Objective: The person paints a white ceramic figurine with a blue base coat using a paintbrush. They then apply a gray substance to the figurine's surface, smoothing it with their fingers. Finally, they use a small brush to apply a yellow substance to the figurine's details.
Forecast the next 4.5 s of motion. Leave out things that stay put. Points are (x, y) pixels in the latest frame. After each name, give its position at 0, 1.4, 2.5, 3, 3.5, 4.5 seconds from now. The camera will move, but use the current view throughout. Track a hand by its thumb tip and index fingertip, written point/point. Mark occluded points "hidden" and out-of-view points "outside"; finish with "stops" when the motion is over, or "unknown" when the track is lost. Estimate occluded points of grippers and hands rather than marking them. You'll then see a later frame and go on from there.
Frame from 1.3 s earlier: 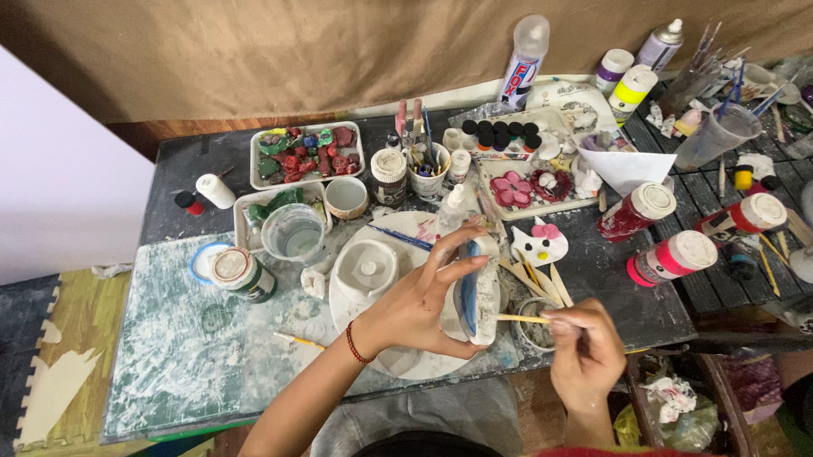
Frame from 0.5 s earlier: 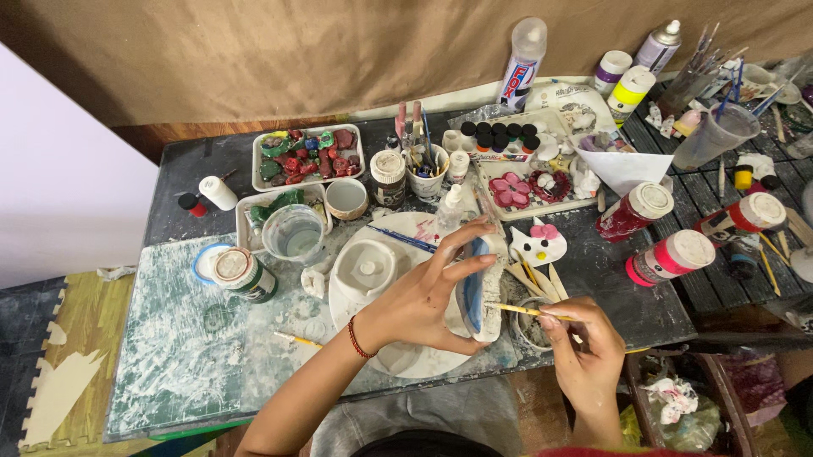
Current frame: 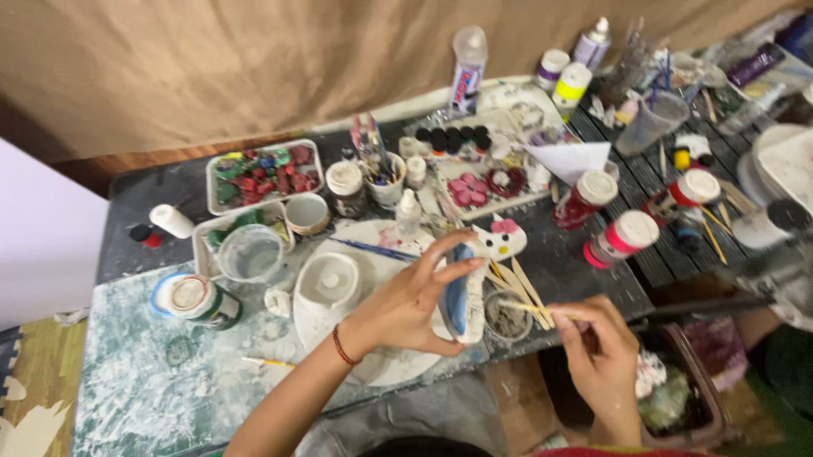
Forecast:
white and blue bean-shaped clay dish: (462, 293) (471, 311) (502, 325) (506, 325) (508, 327) (520, 345)
yellow-handled paintbrush: (540, 310) (526, 330) (553, 350) (541, 362) (545, 361) (562, 385)
left hand: (464, 346)/(479, 260) (463, 360)/(499, 277) (496, 385)/(501, 273) (502, 382)/(513, 277) (503, 385)/(514, 276) (512, 406)/(527, 296)
right hand: (558, 317)/(557, 308) (528, 330)/(529, 326) (577, 355)/(576, 348) (558, 368)/(553, 359) (565, 372)/(572, 363) (588, 396)/(588, 386)

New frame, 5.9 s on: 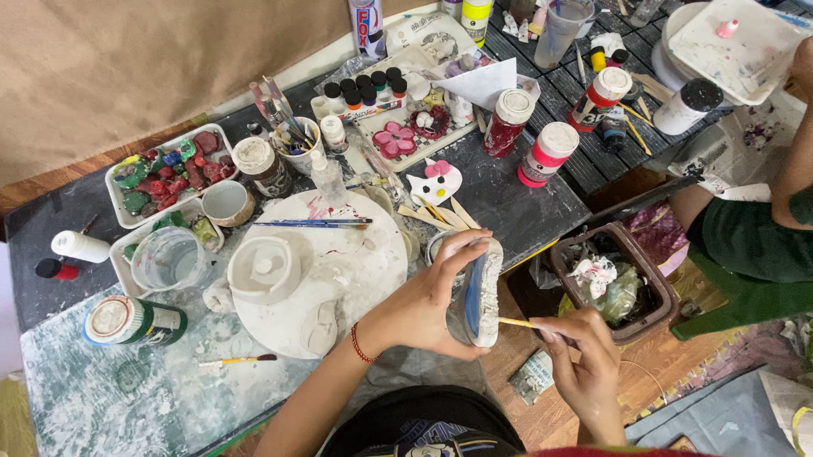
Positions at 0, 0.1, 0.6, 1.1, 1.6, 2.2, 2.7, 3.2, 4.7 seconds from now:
white and blue bean-shaped clay dish: (483, 293) (483, 293) (481, 293) (473, 290) (462, 290) (452, 291) (442, 297) (388, 294) (357, 275)
yellow-handled paintbrush: (525, 324) (529, 323) (525, 322) (518, 318) (510, 320) (507, 310) (487, 313) (473, 302) (462, 259)
left hand: (484, 354)/(486, 245) (484, 353)/(483, 245) (483, 352)/(481, 243) (478, 349)/(472, 239) (467, 350)/(455, 238) (461, 352)/(440, 234) (452, 361)/(428, 246) (413, 353)/(360, 251) (388, 321)/(345, 240)
right hand: (543, 333)/(539, 321) (552, 329)/(551, 321) (539, 327)/(539, 319) (535, 326)/(535, 316) (528, 325)/(533, 318) (523, 314)/(527, 309) (499, 314)/(496, 305) (494, 301)/(493, 296) (474, 262)/(472, 256)

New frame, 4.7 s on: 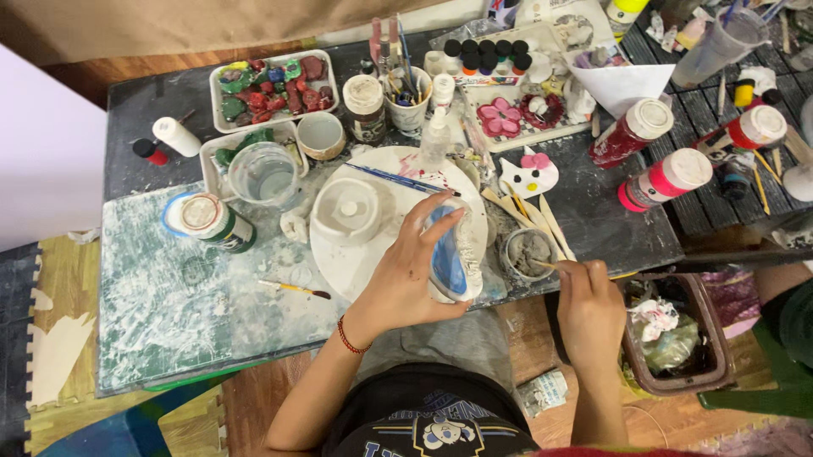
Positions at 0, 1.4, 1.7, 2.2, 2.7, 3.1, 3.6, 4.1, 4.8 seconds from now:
white and blue bean-shaped clay dish: (453, 251) (468, 266) (463, 269) (464, 271) (457, 272) (455, 274) (456, 275) (458, 274) (463, 279)
yellow-handled paintbrush: (550, 265) (537, 314) (521, 310) (521, 312) (519, 306) (515, 307) (506, 309) (520, 306) (514, 310)
left hand: (466, 305)/(458, 213) (480, 330)/(455, 221) (477, 325)/(466, 233) (474, 329)/(466, 238) (471, 328)/(454, 234) (470, 331)/(446, 233) (470, 335)/(444, 230) (469, 335)/(444, 229) (472, 342)/(445, 227)
right hand: (562, 273)/(563, 266) (561, 313)/(557, 306) (543, 312)/(543, 301) (545, 308)/(546, 301) (549, 303)/(547, 298) (538, 301)/(539, 299) (521, 298)/(522, 303) (543, 297)/(545, 300) (534, 302)/(530, 299)

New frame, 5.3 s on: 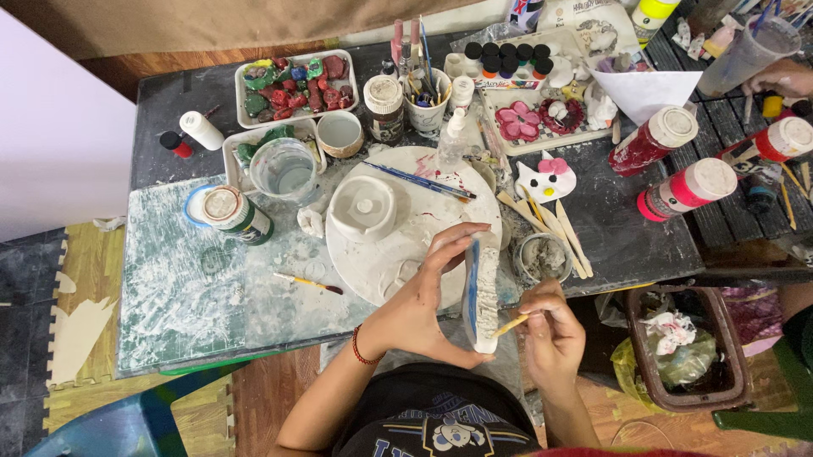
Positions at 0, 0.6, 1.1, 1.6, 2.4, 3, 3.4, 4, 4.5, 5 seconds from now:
white and blue bean-shaped clay dish: (481, 293) (488, 293) (472, 276) (470, 282) (505, 326) (491, 295) (438, 288) (331, 322) (367, 350) (392, 347)
yellow-handled paintbrush: (512, 324) (511, 320) (564, 277) (554, 272) (562, 279) stops
small gray clay piece: (400, 278) (400, 278) (400, 278) (400, 278) (400, 278) (400, 278) (400, 278) (400, 278) (405, 289) (421, 284)
left hand: (485, 357)/(469, 238) (488, 359)/(477, 239) (484, 333)/(459, 235) (483, 342)/(453, 239) (488, 400)/(486, 263) (464, 381)/(437, 282) (423, 313)/(432, 292) (321, 321)/(322, 310) (361, 345)/(365, 336) (389, 344)/(393, 334)
right hand: (530, 313)/(522, 314) (528, 317)/(526, 313) (585, 293)/(588, 285) (564, 280)/(563, 272) (504, 325)/(492, 310) (479, 308)/(508, 283) (450, 316)/(458, 324) (391, 293)/(389, 256) (401, 295)/(408, 267) (425, 279)/(432, 268)

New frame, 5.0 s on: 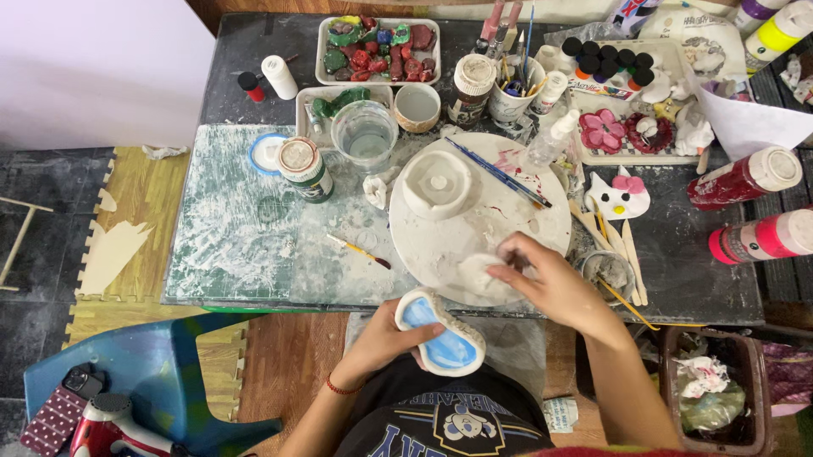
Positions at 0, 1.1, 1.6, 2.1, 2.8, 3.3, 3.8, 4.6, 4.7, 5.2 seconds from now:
white and blue bean-shaped clay dish: (440, 334) (463, 316) (479, 320) (480, 324) (486, 335) (490, 334) (493, 332) (494, 329) stops
small gray clay piece: (483, 278) (547, 303) (525, 317) (523, 321) (526, 334) (530, 333) (532, 327) stops
left hand: (439, 330)/(441, 321) (443, 271)/(457, 263) (471, 279)/(474, 277) (477, 286)/(474, 282) (484, 295)/(481, 290) (489, 296)/(485, 289) (489, 293)/(485, 287) stops
right hand: (488, 274)/(495, 264) (565, 275)/(536, 275) (543, 300)/(539, 286) (531, 305)/(539, 293) (535, 320)/(542, 307) (541, 318)/(546, 308) (542, 313)/(549, 301) (544, 310)/(548, 299) (544, 310)/(549, 299) (541, 305)/(547, 292)

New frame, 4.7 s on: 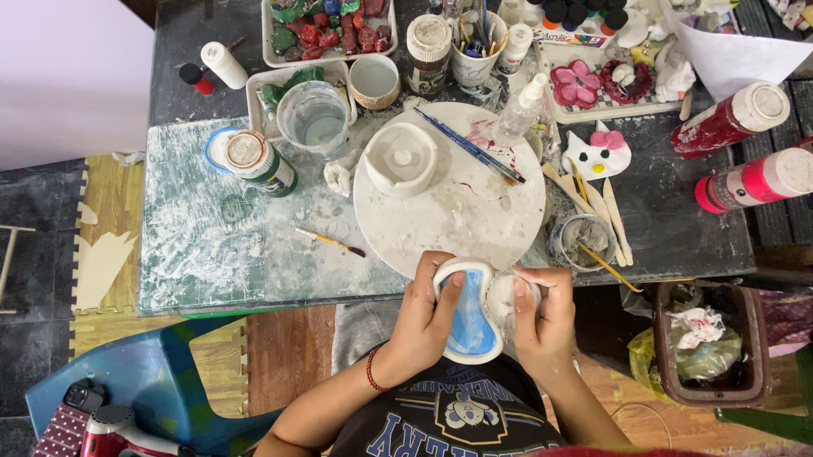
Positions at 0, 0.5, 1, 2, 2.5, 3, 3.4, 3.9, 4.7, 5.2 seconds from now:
white and blue bean-shaped clay dish: (467, 311) (467, 306) (449, 261) (451, 249) (451, 249) (450, 248) (449, 242) (465, 237) (527, 236) (527, 233)
small gray clay piece: (508, 302) (507, 298) (486, 267) (481, 261) (481, 262) (479, 262) (473, 267) (483, 260) (523, 269) (523, 268)
left hand: (459, 276)/(457, 267) (460, 269)/(457, 263) (455, 237)/(446, 209) (473, 304)/(448, 219) (462, 293)/(440, 217) (461, 291)/(436, 218) (461, 302)/(432, 207) (491, 283)/(452, 212) (521, 297)/(530, 207) (524, 293)/(526, 206)
right hand: (519, 285)/(523, 272) (516, 280)/(521, 265) (497, 276)/(495, 247) (477, 291)/(493, 246) (477, 290)/(487, 253) (475, 290)/(485, 253) (485, 297)/(499, 253) (523, 284)/(526, 290) (622, 279)/(620, 269) (628, 274)/(618, 269)

